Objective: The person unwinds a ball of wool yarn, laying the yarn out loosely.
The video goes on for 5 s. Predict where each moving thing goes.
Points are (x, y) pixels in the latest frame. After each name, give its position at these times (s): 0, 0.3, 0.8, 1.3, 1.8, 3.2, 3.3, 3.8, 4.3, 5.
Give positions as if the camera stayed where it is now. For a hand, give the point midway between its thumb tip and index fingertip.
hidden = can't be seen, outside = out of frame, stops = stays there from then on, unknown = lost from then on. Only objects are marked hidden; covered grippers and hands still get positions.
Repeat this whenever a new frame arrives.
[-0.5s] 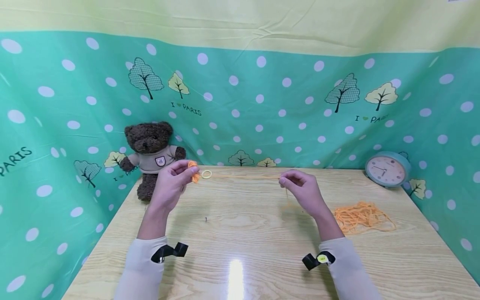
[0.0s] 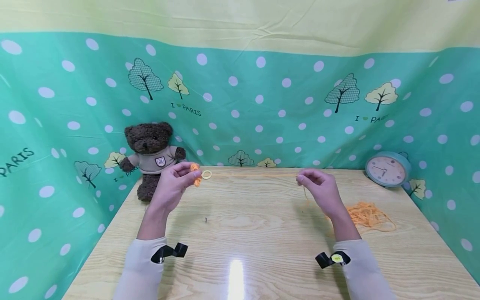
orange wool yarn: (196, 173) (200, 178) (204, 182) (208, 184) (205, 179) (189, 168) (189, 168) (192, 167) (189, 170) (189, 174)
left hand: (195, 171) (200, 175) (205, 183) (203, 183) (198, 177) (181, 167) (181, 167) (181, 168) (176, 167) (181, 168)
right hand: (297, 177) (306, 174) (325, 169) (336, 168) (342, 168) (388, 171) (393, 173) (400, 175) (402, 185) (404, 193)

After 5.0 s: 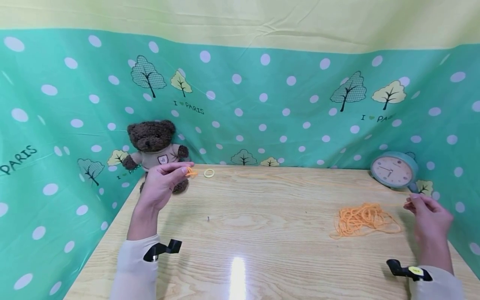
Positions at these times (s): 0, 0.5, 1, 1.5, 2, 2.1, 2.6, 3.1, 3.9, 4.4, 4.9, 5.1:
orange wool yarn: (191, 172) (181, 162) (183, 165) (188, 167) (193, 169) (193, 168) (194, 168) (197, 168) (199, 172) (199, 168) stops
left hand: (183, 167) (169, 160) (172, 161) (178, 163) (183, 165) (183, 164) (184, 164) (188, 164) (191, 169) (189, 167) stops
right hand: (411, 195) (417, 199) (415, 201) (386, 173) (294, 163) (280, 165) (231, 178) (217, 189) (259, 174) (283, 167) (294, 164) (298, 162)

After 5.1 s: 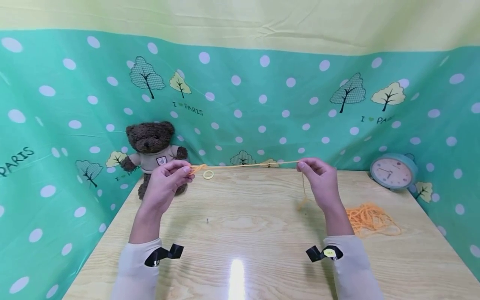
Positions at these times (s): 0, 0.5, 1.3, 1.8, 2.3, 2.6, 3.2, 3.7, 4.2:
orange wool yarn: (199, 168) (197, 167) (261, 161) (269, 164) (273, 169) (359, 217) (359, 219) stops
right hand: (297, 164) (312, 160) (342, 158) (354, 160) (363, 164) (368, 166) (375, 170) (393, 184) unknown

